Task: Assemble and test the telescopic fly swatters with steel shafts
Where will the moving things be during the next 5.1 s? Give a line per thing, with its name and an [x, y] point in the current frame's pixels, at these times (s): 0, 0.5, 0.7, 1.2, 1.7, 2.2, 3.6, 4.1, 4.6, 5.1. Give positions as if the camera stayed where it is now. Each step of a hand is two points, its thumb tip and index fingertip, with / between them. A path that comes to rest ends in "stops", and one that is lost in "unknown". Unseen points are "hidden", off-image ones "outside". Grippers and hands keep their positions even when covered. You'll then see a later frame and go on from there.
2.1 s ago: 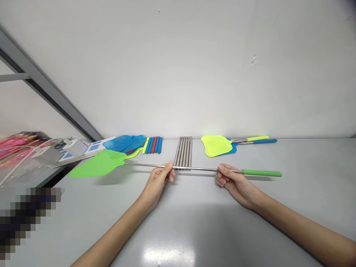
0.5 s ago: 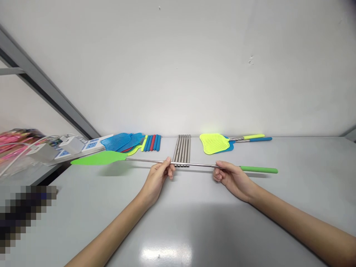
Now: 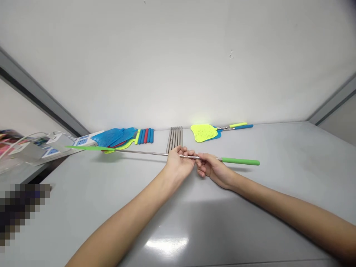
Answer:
green telescopic fly swatter: [166, 154] [157, 152] [153, 153] [152, 157] [153, 160] [149, 160] [159, 163] [159, 161] [157, 162] [161, 165]
left hand: [183, 148]/[183, 150] [168, 144]/[168, 152] [166, 145]/[166, 153] [163, 148]/[162, 155] [158, 150]/[154, 156] [161, 147]/[160, 157] [181, 149]/[179, 163] [178, 147]/[176, 161] [171, 147]/[169, 161] [172, 150]/[168, 163]
right hand: [200, 153]/[202, 165] [192, 156]/[200, 164] [193, 157]/[201, 166] [193, 159]/[201, 168] [194, 160]/[202, 169] [198, 160]/[205, 171] [198, 161]/[203, 175] [197, 164]/[202, 177] stops

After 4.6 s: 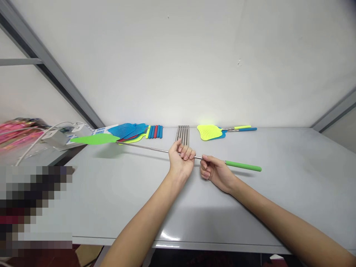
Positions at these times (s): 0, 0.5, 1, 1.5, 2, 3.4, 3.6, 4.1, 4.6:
left hand: [181, 140]/[178, 152] [181, 144]/[178, 154] [180, 146]/[179, 155] [183, 146]/[182, 156] [183, 147]/[181, 155] [171, 142]/[169, 150] [170, 141]/[167, 149] [170, 139]/[168, 148] [172, 142]/[172, 151]
right hand: [204, 156]/[209, 168] [204, 157]/[207, 169] [205, 154]/[208, 168] [206, 154]/[211, 169] [204, 155]/[211, 168] [206, 155]/[215, 164] [207, 154]/[216, 163] [211, 154]/[219, 164] [210, 154]/[219, 165]

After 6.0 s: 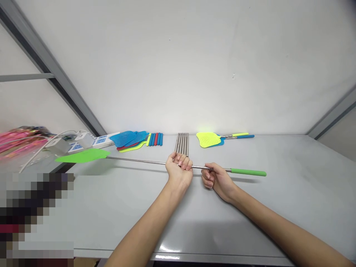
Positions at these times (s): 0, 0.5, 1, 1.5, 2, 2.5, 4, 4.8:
green telescopic fly swatter: [166, 163] [173, 163] [168, 163] [171, 162] [173, 163] [175, 165] [173, 164] [171, 162]
left hand: [177, 152]/[177, 161] [172, 155]/[172, 158] [172, 156]/[172, 159] [174, 157]/[171, 161] [170, 157]/[169, 160] [169, 156]/[169, 160] [170, 156]/[170, 157] [171, 153]/[170, 157]

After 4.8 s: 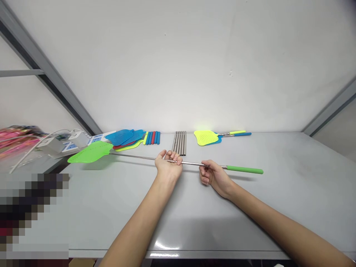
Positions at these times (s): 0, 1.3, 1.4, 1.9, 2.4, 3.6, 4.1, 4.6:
green telescopic fly swatter: [168, 161] [169, 163] [169, 163] [170, 163] [171, 160] [172, 157] [170, 155] [162, 152]
left hand: [167, 152]/[167, 155] [183, 154]/[184, 158] [183, 154]/[184, 159] [182, 154]/[180, 164] [179, 151]/[176, 161] [167, 147]/[162, 157] [162, 144]/[157, 154] [160, 139]/[159, 152]
right hand: [203, 161]/[206, 174] [204, 159]/[207, 173] [205, 159]/[207, 173] [202, 162]/[209, 173] [202, 163]/[211, 170] [206, 161]/[217, 168] [209, 157]/[222, 165] [212, 152]/[224, 165]

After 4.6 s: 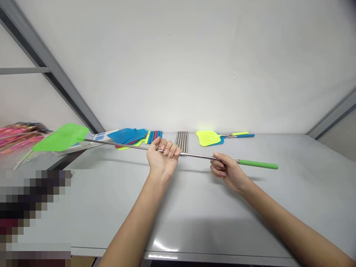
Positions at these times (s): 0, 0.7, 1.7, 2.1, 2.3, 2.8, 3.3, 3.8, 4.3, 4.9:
green telescopic fly swatter: [164, 151] [158, 153] [160, 156] [160, 156] [159, 156] [157, 158] [158, 158] [158, 157] [162, 156] [155, 154]
left hand: [162, 139]/[161, 151] [172, 142]/[169, 156] [178, 144]/[176, 158] stops
right hand: [215, 153]/[226, 166] [217, 151]/[226, 168] [213, 153]/[219, 170] [212, 153]/[219, 168] [213, 152]/[222, 166] [215, 150]/[224, 162] [215, 152]/[221, 162] [215, 151]/[221, 163] [211, 154]/[219, 166] [215, 151]/[224, 162]

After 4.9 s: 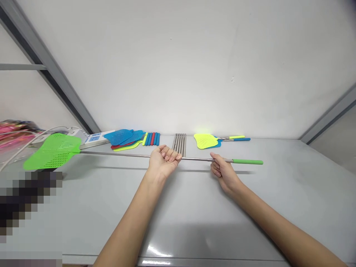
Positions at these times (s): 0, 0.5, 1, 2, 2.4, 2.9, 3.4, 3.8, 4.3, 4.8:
green telescopic fly swatter: [152, 156] [153, 156] [153, 156] [149, 151] [145, 160] [162, 160] [157, 159] stops
left hand: [168, 147]/[161, 156] [168, 147]/[161, 156] [169, 148]/[161, 156] [178, 146]/[178, 154] [188, 152]/[186, 162] [187, 153]/[185, 163] [183, 152]/[183, 163] stops
right hand: [213, 154]/[221, 165] [216, 154]/[219, 167] [215, 155]/[219, 169] [214, 157]/[218, 170] [208, 161]/[211, 176] [202, 164]/[202, 176] [202, 166]/[206, 179] [202, 166]/[202, 179] [202, 165]/[198, 175] [202, 166]/[203, 177]

